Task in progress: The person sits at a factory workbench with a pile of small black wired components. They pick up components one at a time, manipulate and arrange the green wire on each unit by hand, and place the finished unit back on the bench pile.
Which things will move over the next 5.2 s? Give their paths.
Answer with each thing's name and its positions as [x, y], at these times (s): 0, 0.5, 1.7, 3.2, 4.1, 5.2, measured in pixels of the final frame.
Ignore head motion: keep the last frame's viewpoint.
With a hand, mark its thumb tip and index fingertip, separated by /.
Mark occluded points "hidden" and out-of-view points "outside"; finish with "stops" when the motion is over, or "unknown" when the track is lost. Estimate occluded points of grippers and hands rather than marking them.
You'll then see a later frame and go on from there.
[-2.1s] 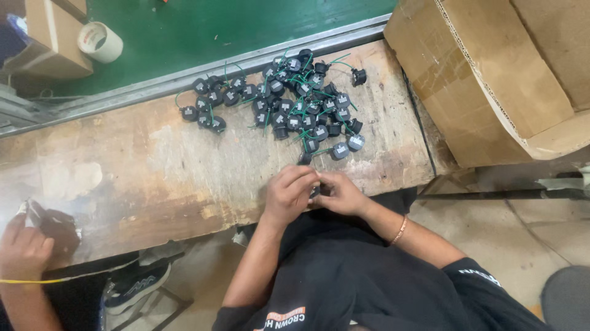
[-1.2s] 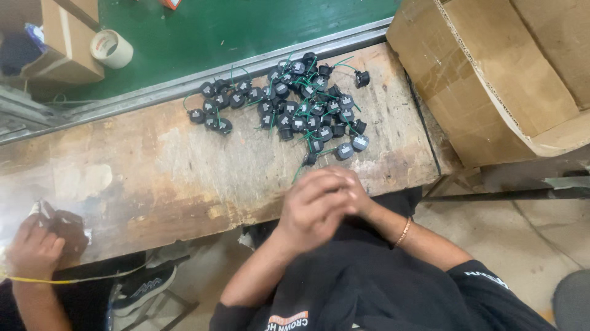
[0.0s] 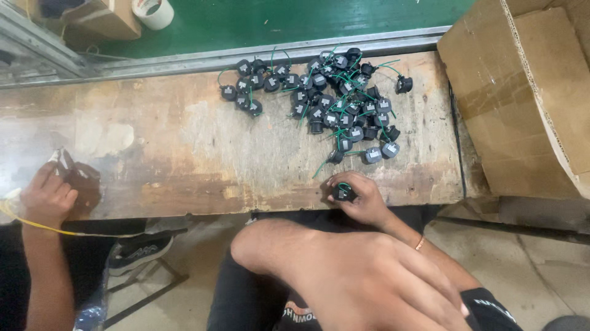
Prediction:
black component with green wire: [343, 192] [347, 186] hidden [352, 173] [356, 190] [357, 188]
black component with green wire: [299, 110] [299, 110] [352, 179] [330, 173] [346, 177] [348, 179]
left hand: outside/[422, 329] [300, 128]/[295, 104] [352, 169]/[355, 164] [322, 165]/[326, 158] [329, 173]/[321, 163] [303, 159]/[302, 155]
right hand: [331, 199]/[335, 186] [342, 190]/[336, 169] [348, 184]/[345, 166] [342, 189]/[345, 162] [335, 197]/[344, 184] [334, 195]/[338, 170]

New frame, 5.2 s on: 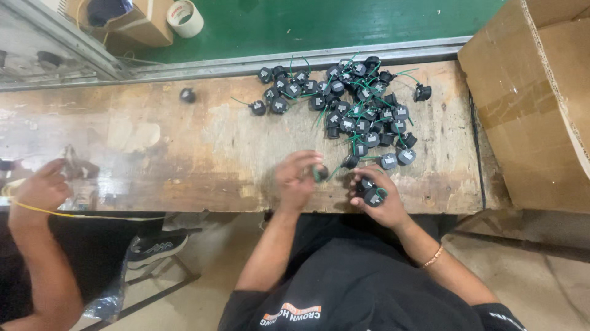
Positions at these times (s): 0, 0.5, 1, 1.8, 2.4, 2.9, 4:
black component with green wire: [374, 197] [376, 200] [379, 204] [398, 193] [388, 189] [391, 192] hidden
black component with green wire: [319, 173] [362, 191] [363, 199] [383, 187] [377, 177] [376, 184] hidden
black component with green wire: hidden hidden hidden [277, 117] [360, 191] [360, 195] hidden
black component with green wire: hidden [275, 105] [275, 105] [275, 105] [275, 105] [275, 105] [272, 123]
left hand: [320, 164]/[319, 160] [357, 195]/[356, 186] [302, 146]/[299, 147] [287, 131]/[276, 114] [360, 176]/[356, 161] [360, 184]/[348, 174] [272, 123]/[261, 112]
right hand: [350, 203]/[355, 178] [355, 201]/[360, 183] [354, 210]/[355, 193] [383, 199]/[375, 181] [372, 193]/[367, 168] [370, 197]/[368, 179] outside

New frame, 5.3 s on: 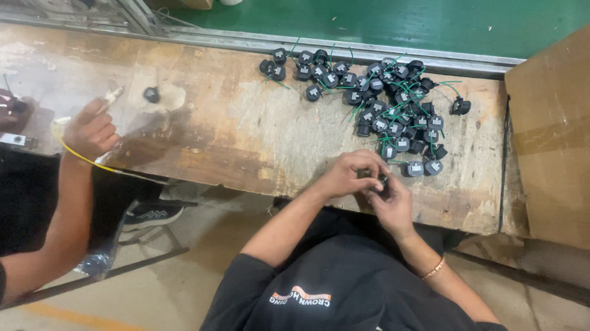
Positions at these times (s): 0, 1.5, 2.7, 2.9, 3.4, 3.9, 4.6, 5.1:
black component with green wire: [382, 187] [374, 191] [374, 202] [373, 201] [386, 199] [392, 197] hidden hidden
black component with green wire: hidden hidden [324, 120] [324, 120] [305, 119] [302, 127] [381, 201] [366, 206]
left hand: [379, 184]/[373, 174] [335, 128]/[335, 98] [378, 198]/[367, 191] [356, 171]/[350, 167] [307, 129]/[300, 116] [309, 133]/[313, 122] [373, 186]/[380, 180] [376, 202]/[365, 191]
right hand: [364, 192]/[371, 178] [361, 199]/[366, 186] [356, 207]/[364, 194] [359, 208]/[365, 194] [372, 200]/[370, 195] [375, 196]/[374, 192] [365, 211]/[373, 183] [357, 210]/[364, 196]

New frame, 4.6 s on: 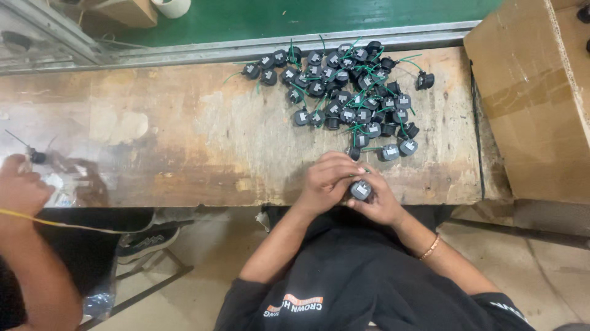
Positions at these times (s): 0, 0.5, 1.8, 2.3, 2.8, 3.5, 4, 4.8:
black component with green wire: hidden hidden [372, 193] [370, 196] [366, 201] [390, 185] [389, 175] [385, 187]
black component with green wire: [360, 190] [348, 198] [362, 186] [360, 190] [347, 199] [372, 181] [375, 165] [370, 176]
black component with green wire: [301, 118] [301, 118] [285, 123] [277, 133] [277, 133] [275, 137] [317, 180] [357, 190]
left hand: [350, 177]/[355, 170] [356, 193]/[343, 184] [273, 121]/[274, 116] [353, 177]/[361, 175] [354, 191]/[341, 183] [276, 146]/[272, 126] [309, 172]/[311, 166] [358, 183]/[344, 179]
right hand: [349, 203]/[351, 173] [341, 203]/[345, 187] [348, 198]/[352, 184] [348, 199]/[351, 177] [345, 204]/[345, 184] [375, 194]/[363, 176] [377, 181]/[368, 157] [363, 196]/[360, 173]

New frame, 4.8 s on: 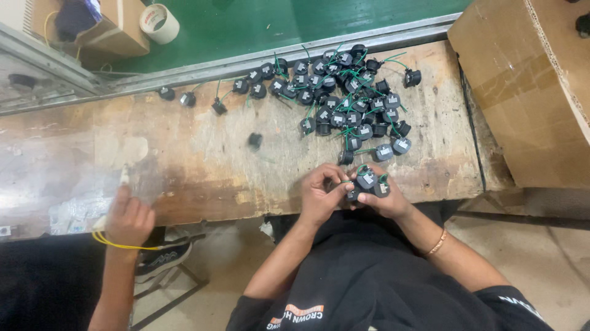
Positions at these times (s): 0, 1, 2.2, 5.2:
black component with green wire: [382, 188] [391, 175] [382, 185] hidden
black component with green wire: [366, 178] [382, 164] [375, 171] hidden
black component with green wire: [353, 193] [362, 171] [354, 172] hidden
black component with green wire: [308, 125] [292, 152] [350, 188] hidden
left hand: [353, 186]/[339, 183] [289, 149]/[289, 138] [341, 185]/[334, 178] [323, 163]/[320, 162]
right hand: [360, 199]/[356, 175] [375, 182]/[370, 158] [359, 195]/[365, 167] outside

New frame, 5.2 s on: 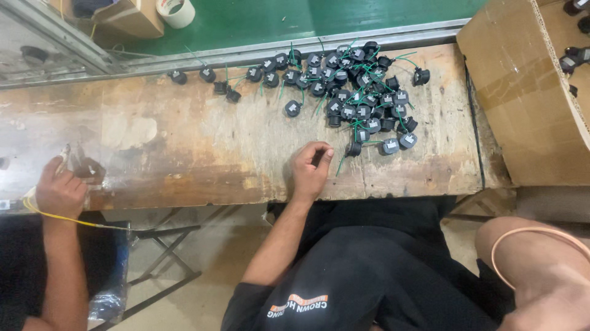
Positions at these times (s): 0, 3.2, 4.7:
black component with green wire: [318, 157] [316, 158] [364, 175]
left hand: [331, 151]/[329, 150] [329, 151]/[327, 149] [360, 176]/[365, 164]
right hand: outside outside [351, 184]/[350, 170]

